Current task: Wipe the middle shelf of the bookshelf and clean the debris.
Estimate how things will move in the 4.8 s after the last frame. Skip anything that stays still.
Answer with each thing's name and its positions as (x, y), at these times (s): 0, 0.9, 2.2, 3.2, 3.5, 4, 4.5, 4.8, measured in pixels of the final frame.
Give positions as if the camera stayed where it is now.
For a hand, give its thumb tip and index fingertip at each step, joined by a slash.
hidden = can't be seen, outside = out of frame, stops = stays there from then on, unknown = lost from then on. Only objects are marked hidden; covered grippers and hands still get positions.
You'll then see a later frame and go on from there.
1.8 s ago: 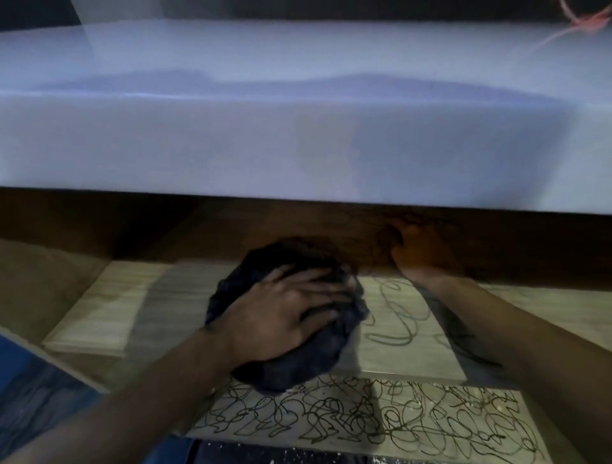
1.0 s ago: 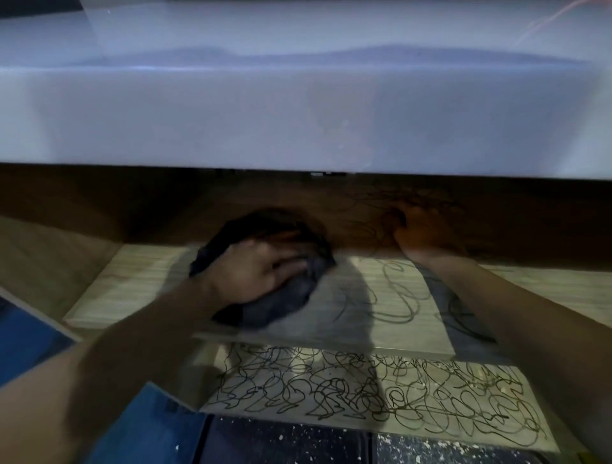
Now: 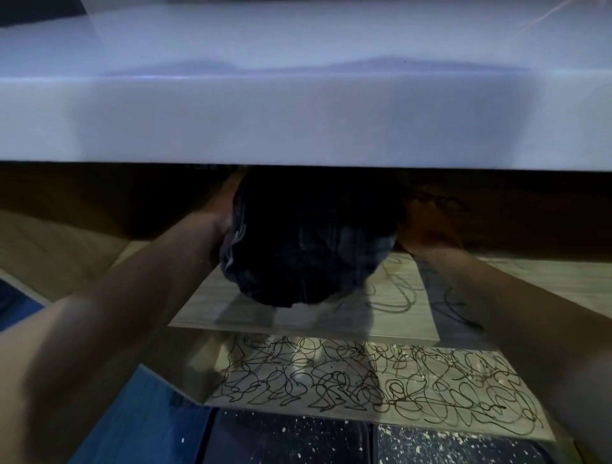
dark round cleaning cloth: (308, 234) (299, 295) (303, 250) (317, 221) (298, 212) (327, 252) (324, 206) (325, 207)
left hand: (266, 175)/(289, 185) (327, 291)/(342, 268) (324, 242)/(321, 218) (339, 201)/(330, 195) (316, 195)/(311, 191) (352, 241)/(363, 233) (342, 188)/(343, 183) (339, 190)/(342, 182)
right hand: (390, 215)/(394, 206) (388, 208)/(387, 197) (387, 212)/(387, 201) (398, 208)/(389, 198) (400, 207)/(393, 202) (406, 204)/(406, 198) stops

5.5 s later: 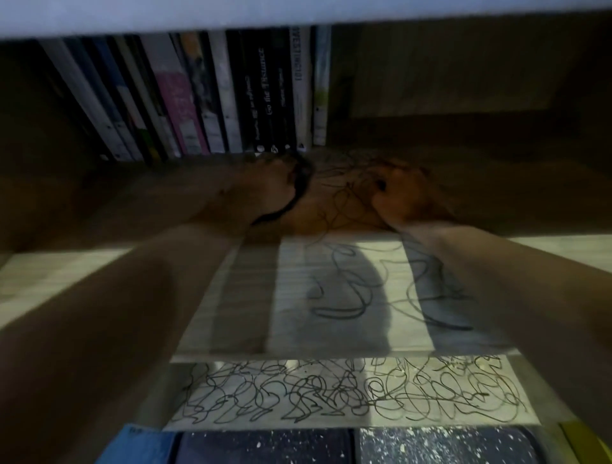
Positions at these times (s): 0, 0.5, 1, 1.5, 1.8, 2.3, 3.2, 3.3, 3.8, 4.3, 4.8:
dark round cleaning cloth: (282, 191) (286, 231) (273, 201) (277, 209) (266, 229) (272, 303) (229, 225) (212, 177) (250, 235) (252, 229) (278, 336)
left hand: (298, 165)/(294, 163) (313, 204)/(326, 193) (287, 180)/(295, 173) (297, 191)/(309, 194) (291, 207)/(302, 200) (321, 286)/(336, 270) (252, 226)/(238, 200) (233, 194)/(221, 181) (299, 224)/(296, 208) (301, 218)/(307, 216) (341, 319)/(346, 300)
right hand: (362, 178)/(365, 169) (366, 181)/(369, 171) (370, 177)/(365, 164) (364, 179)/(366, 169) (368, 185)/(372, 179) (371, 190)/(369, 183) (364, 183)/(373, 178) stops

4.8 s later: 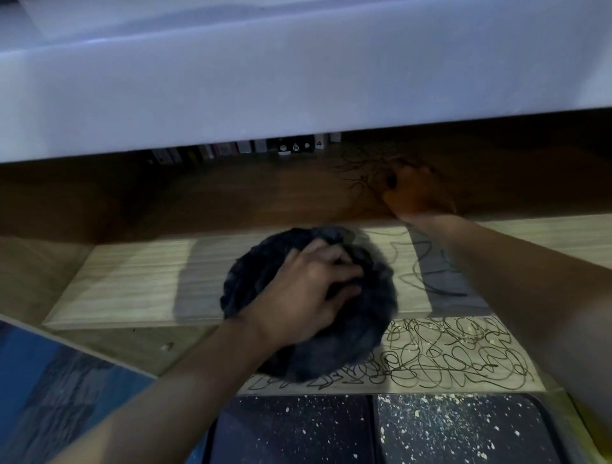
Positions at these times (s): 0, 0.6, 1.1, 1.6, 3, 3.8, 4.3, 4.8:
dark round cleaning cloth: (310, 302) (250, 298) (298, 307) (257, 309) (284, 245) (462, 188) (414, 173) (426, 138)
left hand: (359, 288)/(363, 274) (291, 263)/(290, 258) (331, 292)/(332, 281) (281, 266)/(283, 257) (321, 211)/(322, 201) (336, 190)/(340, 170) (357, 164)/(352, 160) (354, 159)/(350, 148)
right hand: (379, 176)/(386, 169) (384, 180)/(389, 175) (385, 180)/(391, 173) (380, 183)/(385, 177) (382, 175)/(377, 168) (423, 162)/(424, 157) (391, 162)/(384, 146) (399, 138)/(405, 130)

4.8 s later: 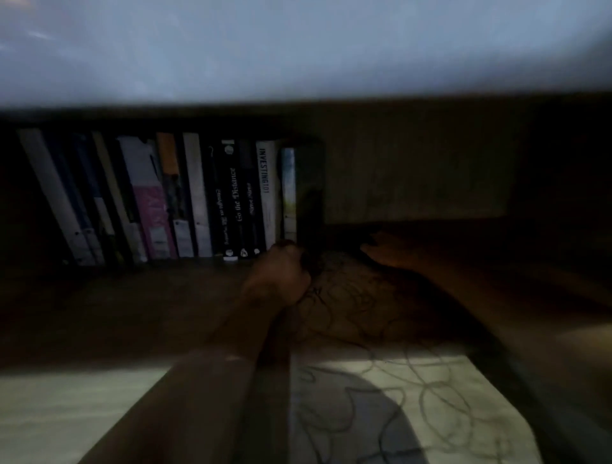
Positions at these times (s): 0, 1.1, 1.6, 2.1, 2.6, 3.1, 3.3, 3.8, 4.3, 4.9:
dark round cleaning cloth: (387, 249) (384, 242) (364, 236) (370, 238) (368, 239) (365, 243) (371, 246) (378, 242) (353, 267) (348, 290)
left hand: (308, 267)/(305, 255) (298, 266)/(309, 259) (302, 264)/(309, 258) (302, 265)/(311, 259) (306, 266)/(313, 257) (291, 257)/(303, 250) (283, 253)/(295, 246) (283, 250)/(293, 241) (264, 246)/(276, 234) (251, 252)/(249, 240)
right hand: (359, 247)/(366, 240) (341, 234)/(360, 223) (323, 233)/(323, 229) (334, 234)/(335, 233) (328, 233)/(326, 230) (321, 239)/(320, 234) (327, 242)/(323, 240) (338, 240)/(336, 245) (313, 266)/(302, 263) (305, 289)/(288, 278)

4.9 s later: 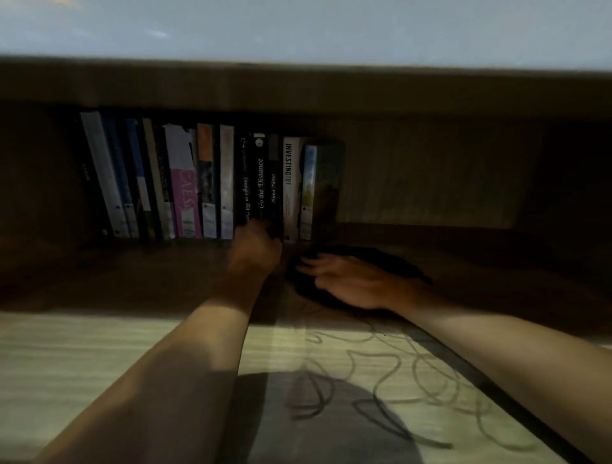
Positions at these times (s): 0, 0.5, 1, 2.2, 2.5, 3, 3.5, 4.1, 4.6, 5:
dark round cleaning cloth: (356, 279) (391, 264) (359, 270) (348, 288) (371, 276) (337, 326) (376, 314) (343, 282) (321, 287) (321, 269)
left hand: (270, 237)/(269, 227) (258, 257)/(269, 243) (244, 266)/(255, 252) (242, 268)/(252, 251) (240, 270)/(252, 257) (239, 265)/(249, 249) (239, 270)/(254, 260) (243, 259)/(246, 258) (243, 262)/(245, 256) (234, 249)/(232, 252)
right hand: (316, 274)/(302, 264) (339, 251)/(336, 241) (312, 263)/(305, 252) (292, 289)/(275, 268) (323, 270)/(310, 255) (281, 314)/(263, 290) (313, 301)/(299, 281) (292, 275)/(287, 260) (279, 279)/(273, 263) (269, 259)/(268, 246)

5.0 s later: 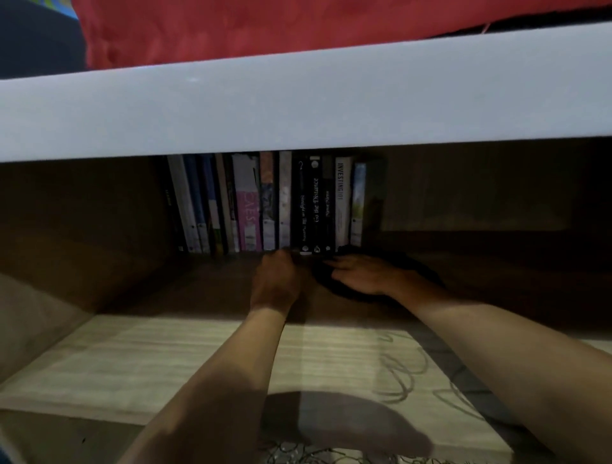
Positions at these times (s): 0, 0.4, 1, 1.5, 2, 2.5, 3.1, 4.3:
dark round cleaning cloth: (375, 276) (355, 277) (364, 283) (385, 269) (435, 285) (399, 277) (442, 292) (454, 268)
left hand: (296, 259)/(293, 262) (286, 258)/(283, 256) (361, 276)/(356, 259) (433, 266)/(407, 253) (457, 283)/(467, 275) (415, 272)/(427, 260) (452, 293)/(462, 281) (466, 275)/(472, 263)
right hand: (328, 268)/(323, 256) (311, 274)/(305, 259) (483, 281)/(480, 272) (488, 276)/(482, 266) (522, 266)/(522, 264) (520, 270)/(516, 264) (523, 269)/(522, 263) (523, 264)/(525, 254)

